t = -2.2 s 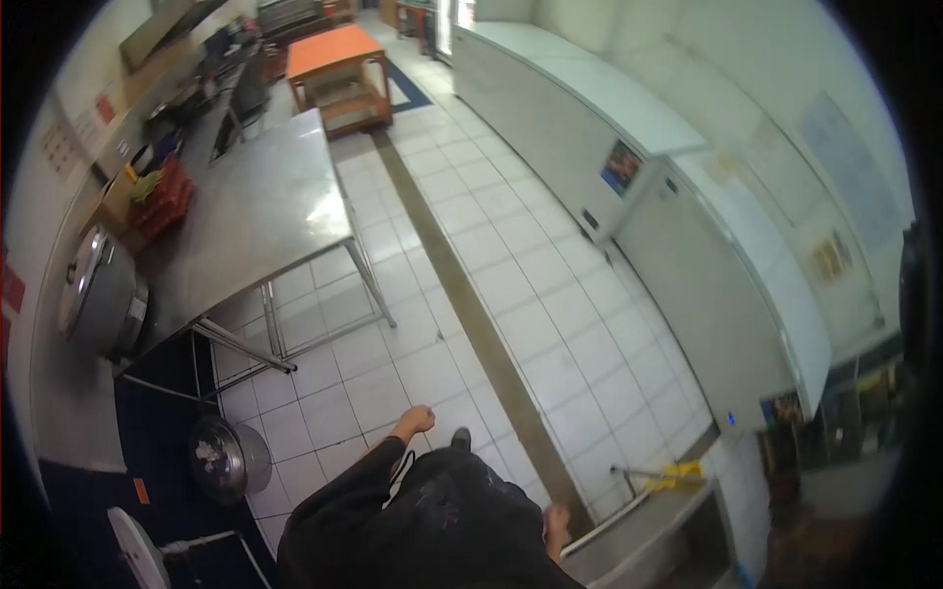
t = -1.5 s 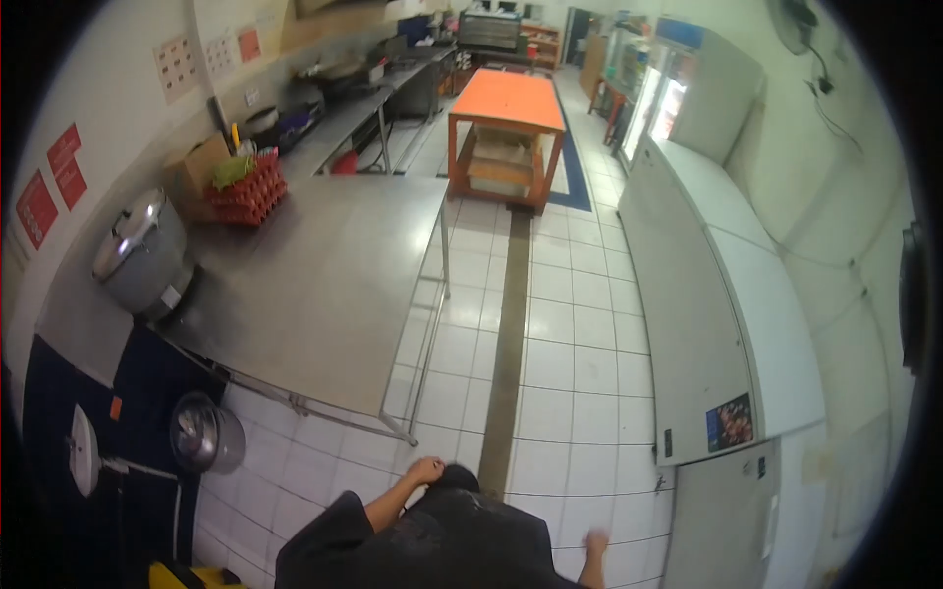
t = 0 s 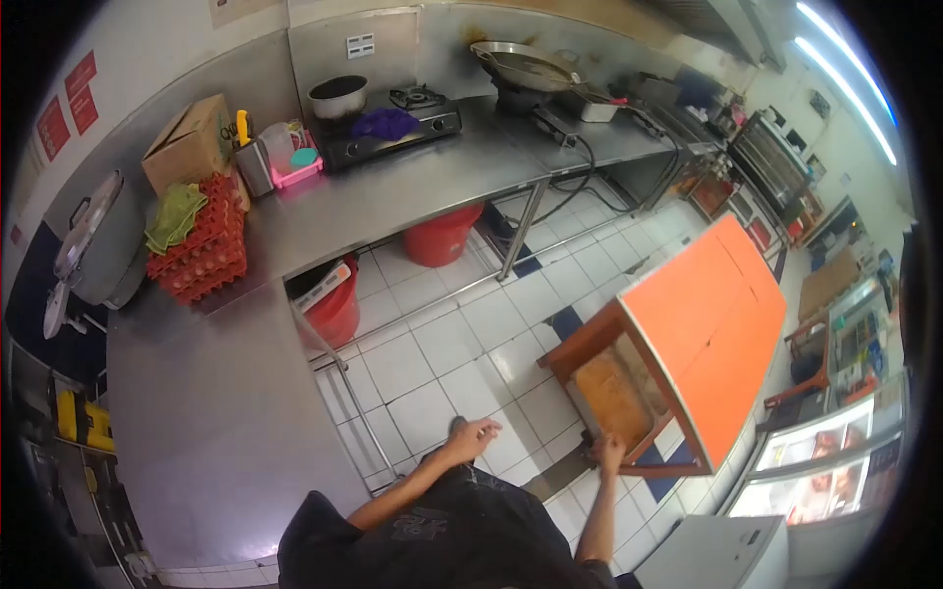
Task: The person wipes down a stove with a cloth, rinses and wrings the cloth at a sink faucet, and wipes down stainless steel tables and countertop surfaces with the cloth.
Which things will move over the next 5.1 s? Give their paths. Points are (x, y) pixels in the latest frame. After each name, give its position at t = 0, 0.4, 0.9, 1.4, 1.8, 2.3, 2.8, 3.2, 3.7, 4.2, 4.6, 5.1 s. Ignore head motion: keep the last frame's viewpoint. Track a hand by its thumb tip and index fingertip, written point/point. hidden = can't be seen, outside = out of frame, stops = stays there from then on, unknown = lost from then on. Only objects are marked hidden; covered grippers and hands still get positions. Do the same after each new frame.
purple cloth: (385, 124) (385, 124) (385, 124) (387, 119) (385, 121) (371, 107) (386, 117) (362, 139) (344, 164) (382, 161) (404, 116) (440, 112)
left hand: (493, 431)/(498, 426) (476, 217)/(476, 218) (423, 114)/(411, 115) (391, 107)/(378, 104) (397, 107)/(385, 100) (381, 91)/(371, 90) (395, 103)/(385, 97) (374, 125)/(361, 120) (343, 142)/(332, 157) (387, 140)/(390, 149) (425, 108)/(413, 106) (451, 103)/(448, 104)
right hand: (607, 433)/(603, 439) (551, 426)/(550, 436) (558, 183)/(557, 192) (506, 138)/(504, 147) (452, 96)/(453, 104) (448, 95)/(451, 104) (447, 95)/(450, 107) stops

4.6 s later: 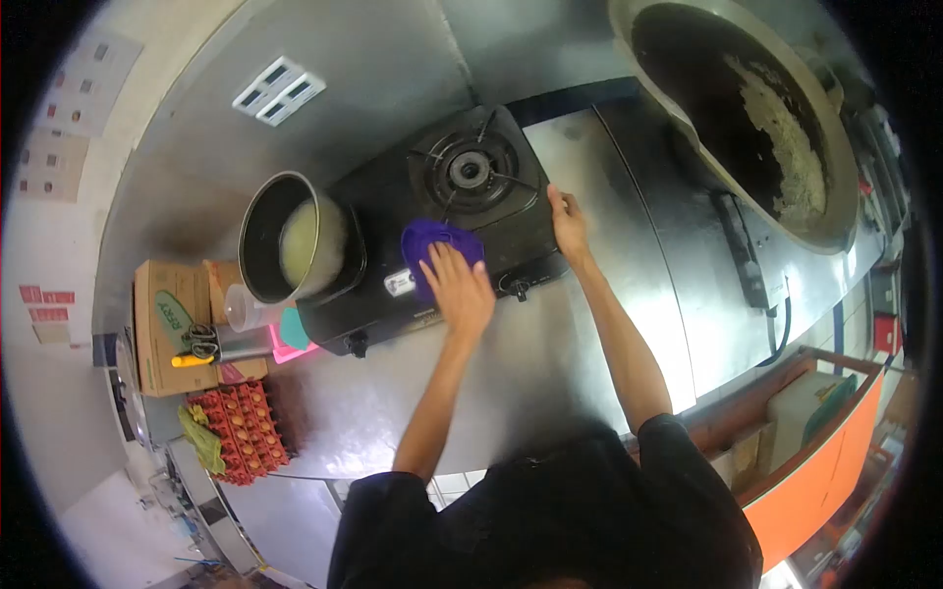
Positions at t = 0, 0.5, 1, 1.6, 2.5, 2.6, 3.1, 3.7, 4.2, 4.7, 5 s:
purple cloth: (441, 253) (540, 226) (496, 255) (574, 187) (562, 169) (570, 189) (456, 300) (361, 322) (304, 339) (387, 352) (382, 316)
left hand: (479, 262)/(451, 248) (547, 247)/(540, 240) (513, 280)/(506, 276) (579, 220)/(571, 207) (559, 207)/(550, 187) (568, 214)/(559, 197) (464, 312)/(449, 309) (394, 315)/(380, 309) (333, 334)/(325, 330) (405, 343)/(406, 335) (435, 317)/(419, 292)
right hand: (552, 187)/(556, 195) (553, 188)/(557, 194) (553, 191)/(564, 189) (606, 206)/(574, 206) (639, 242)/(617, 238) (651, 249)/(629, 246) (655, 273)/(646, 273) (605, 331)/(600, 329) (631, 357)/(630, 357) (585, 365)/(583, 363) (588, 373)/(583, 374)

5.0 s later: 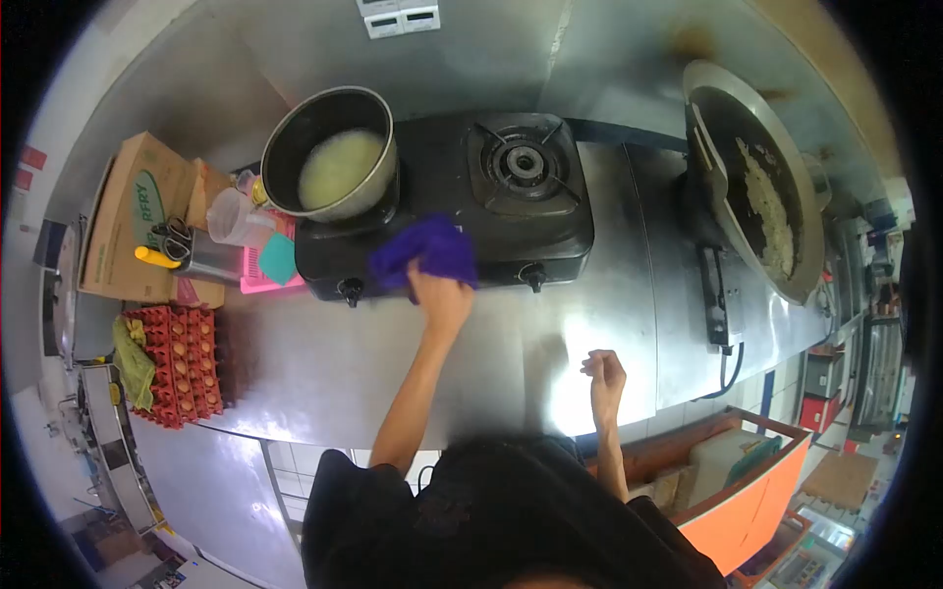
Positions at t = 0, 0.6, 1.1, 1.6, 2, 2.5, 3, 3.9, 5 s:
purple cloth: (424, 255) (458, 215) (447, 178) (453, 132) (370, 252) (339, 257) (324, 267) (498, 274) (354, 299)
left hand: (463, 275)/(457, 246) (450, 208)/(439, 197) (453, 172)/(438, 163) (459, 121)/(449, 117) (365, 245)/(355, 247) (341, 243)/(329, 242) (310, 262)/(297, 262) (512, 291)/(514, 284) (355, 312)/(339, 310)
right hand: (598, 354)/(590, 357) (594, 195)/(598, 194) (586, 197)/(593, 191) (583, 201)/(591, 193) (585, 200)/(593, 194) (582, 203)/(590, 198) stops

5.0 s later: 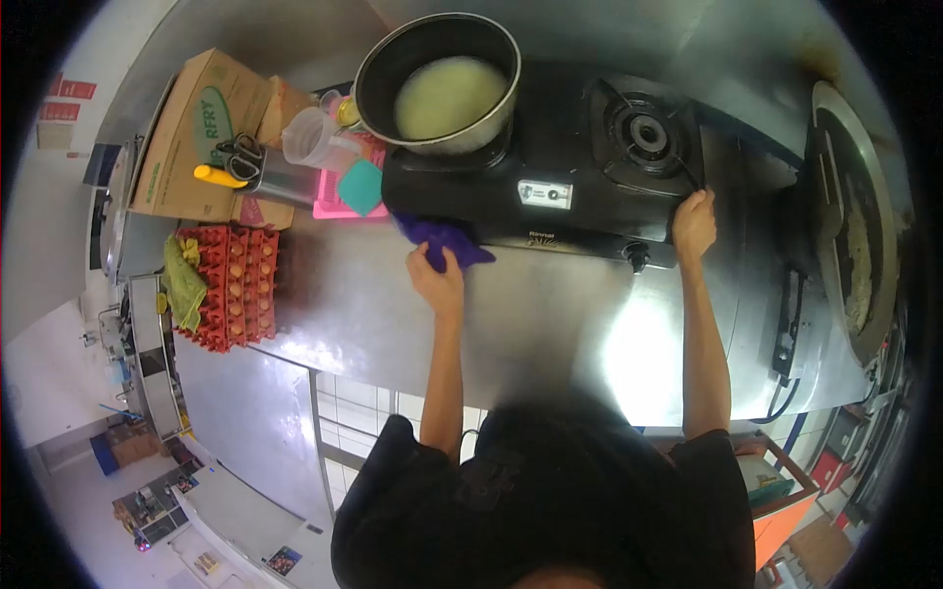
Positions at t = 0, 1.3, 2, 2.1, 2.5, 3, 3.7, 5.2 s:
purple cloth: (443, 243) (581, 269) (640, 296) (636, 328) (672, 307) (678, 278) (624, 204) (524, 264)
left hand: (443, 256)/(425, 252) (572, 280)/(561, 262) (637, 289)/(616, 292) (635, 313)/(618, 317) (656, 276)/(643, 278) (650, 244)/(641, 247) (554, 340)/(548, 340) (513, 445)/(511, 444)
right hand: (699, 195)/(705, 194) (702, 196)/(708, 194) (722, 216)/(730, 209) (713, 273)/(719, 261) (686, 299)/(687, 291) (665, 280)/(670, 272) (609, 249)/(608, 234) (538, 273)/(521, 266)

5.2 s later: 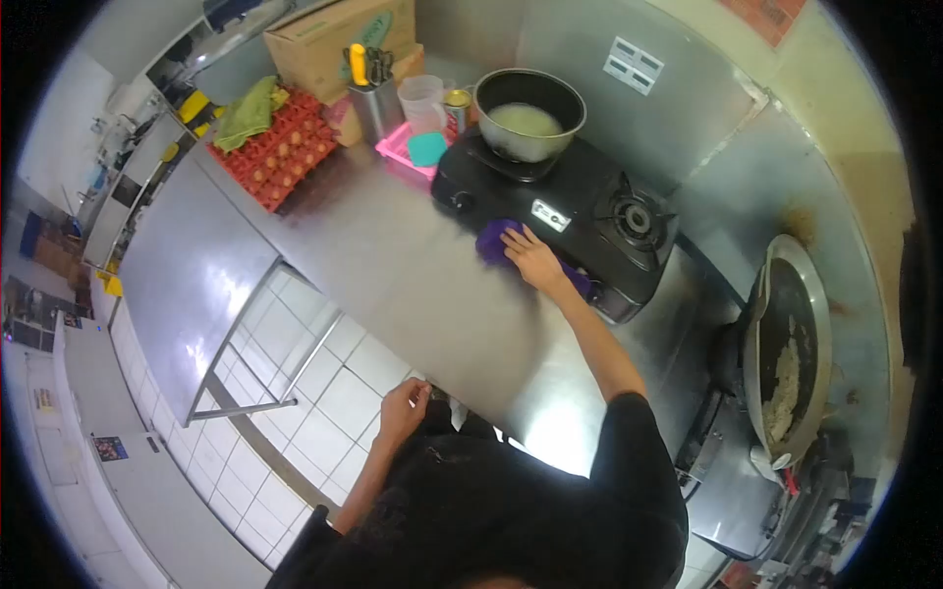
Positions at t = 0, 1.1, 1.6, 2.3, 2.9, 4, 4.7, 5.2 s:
purple cloth: (513, 249) (171, 474) (114, 414) (100, 288) (112, 248) (85, 205) stops
left hand: (428, 388)/(425, 389) (172, 477)/(171, 477) (117, 424)/(123, 429) (106, 327)/(109, 330) (94, 319)/(95, 320) (89, 201)/(89, 198) (90, 202)/(92, 202) (84, 201)/(86, 205)
right hand: (519, 260)/(510, 250) (162, 463)/(163, 461) (107, 406)/(108, 404) (99, 280)/(102, 281) (112, 241)/(116, 242) (85, 199)/(87, 202) (83, 203)/(85, 204) (83, 194)/(84, 196)

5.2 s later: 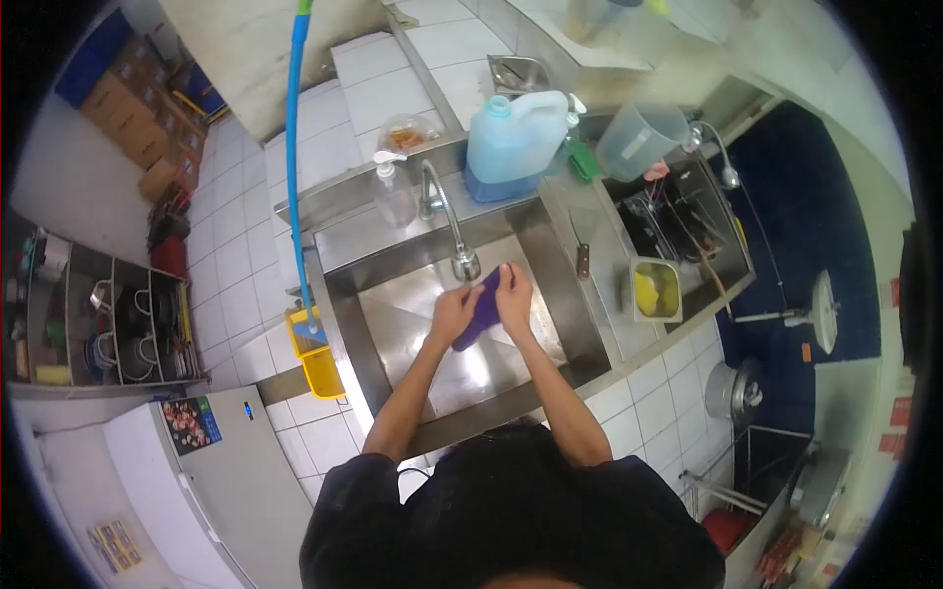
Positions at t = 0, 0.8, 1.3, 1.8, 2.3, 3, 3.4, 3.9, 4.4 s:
purple cloth: (480, 309) (497, 303) (481, 294) (483, 281) (486, 285) (473, 308) (454, 303) (449, 292) (449, 281)
left hand: (482, 287)/(470, 299) (475, 269)/(474, 276) (449, 264)/(446, 272) (457, 267)/(458, 283) (455, 266)/(451, 278) (460, 281)/(448, 274) (473, 289)/(465, 276) (465, 279)/(453, 275) (458, 271)/(456, 274)
right hand: (504, 266)/(502, 274) (541, 265)/(535, 263) (669, 161)/(663, 160) (659, 141)/(653, 145) (679, 162)/(674, 166) (474, 277)/(456, 282) (463, 272)/(446, 280) (472, 271)/(453, 274) (477, 274)/(461, 280)

